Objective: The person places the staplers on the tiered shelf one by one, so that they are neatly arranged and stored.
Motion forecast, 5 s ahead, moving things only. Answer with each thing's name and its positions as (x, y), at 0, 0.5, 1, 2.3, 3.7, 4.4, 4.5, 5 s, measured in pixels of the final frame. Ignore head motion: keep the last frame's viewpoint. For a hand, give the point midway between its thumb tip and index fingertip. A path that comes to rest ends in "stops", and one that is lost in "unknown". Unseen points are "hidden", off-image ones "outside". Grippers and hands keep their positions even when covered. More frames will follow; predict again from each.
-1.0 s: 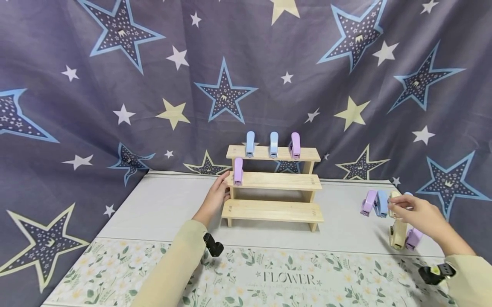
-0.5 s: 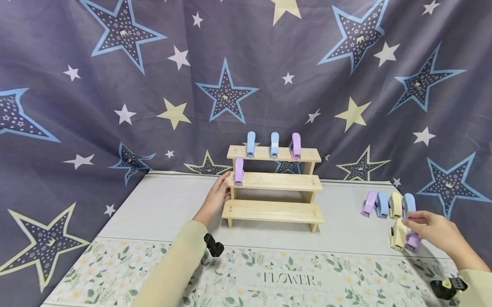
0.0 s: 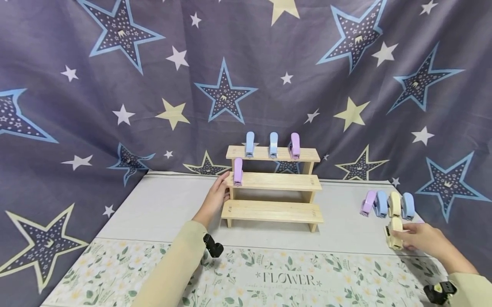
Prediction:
pale yellow stapler: (395, 234) (394, 233) (386, 225) (320, 182) (265, 173) (260, 172) stops
right hand: (389, 229) (386, 232) (382, 221) (315, 183) (260, 173) (254, 171) (254, 170) (259, 170)

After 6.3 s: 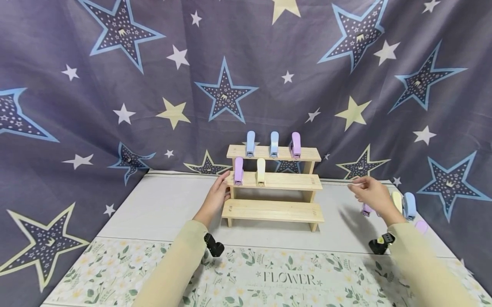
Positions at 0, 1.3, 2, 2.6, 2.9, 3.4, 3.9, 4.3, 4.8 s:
purple stapler: (367, 210) (371, 202) (370, 202) (365, 200) (359, 191) (336, 177) (306, 174) (292, 174) (287, 173)
right hand: (345, 184) (363, 202) (362, 206) (359, 200) (352, 189) (331, 176) (302, 175) (288, 173) (282, 172)

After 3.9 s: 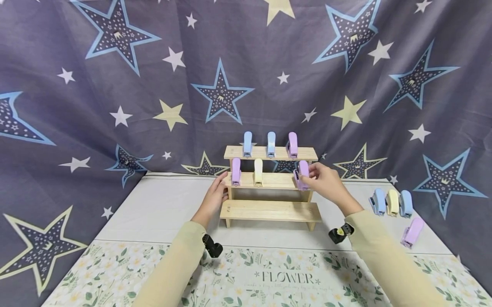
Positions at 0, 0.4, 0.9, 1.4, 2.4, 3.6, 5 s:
purple stapler: (302, 174) (289, 174) (283, 172) stops
right hand: (299, 174) (285, 173) (279, 172) (277, 171) (306, 179) (408, 209) (403, 224)

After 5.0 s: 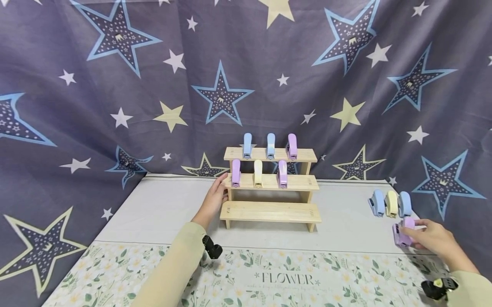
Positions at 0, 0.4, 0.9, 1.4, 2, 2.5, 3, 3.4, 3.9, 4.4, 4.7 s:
purple stapler: (404, 231) (387, 220) (351, 195) (320, 181) (305, 176) stops
right hand: (402, 225) (384, 213) (346, 190) (316, 177) (301, 171) (298, 171) (299, 171) (306, 169) (342, 181) (370, 189) (373, 194)

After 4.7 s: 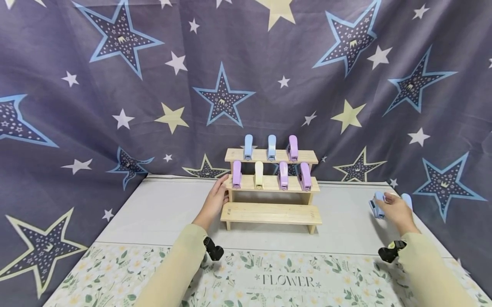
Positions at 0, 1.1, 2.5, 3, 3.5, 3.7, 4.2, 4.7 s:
light blue stapler: (377, 205) (374, 210) (336, 210) (307, 214) (272, 211) (262, 209) (249, 206) (247, 204)
right hand: (374, 196) (370, 208) (331, 205) (302, 210) (268, 208) (259, 206) (245, 203) (243, 201)

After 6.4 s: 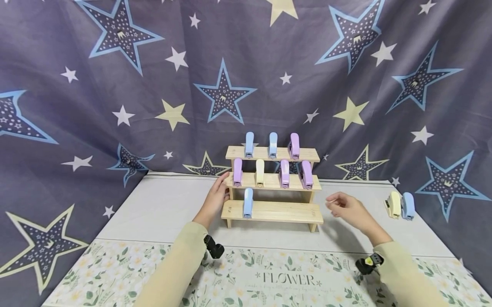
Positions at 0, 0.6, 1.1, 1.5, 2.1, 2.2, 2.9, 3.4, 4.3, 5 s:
pale yellow stapler: (394, 205) (394, 205) (394, 204) (394, 204) (390, 207) (387, 208) (360, 201) (326, 204) (278, 206) (273, 204)
right hand: (321, 201) (383, 193) (395, 200) (392, 201) (385, 206) (383, 205) (354, 199) (320, 202) (273, 205) (267, 203)

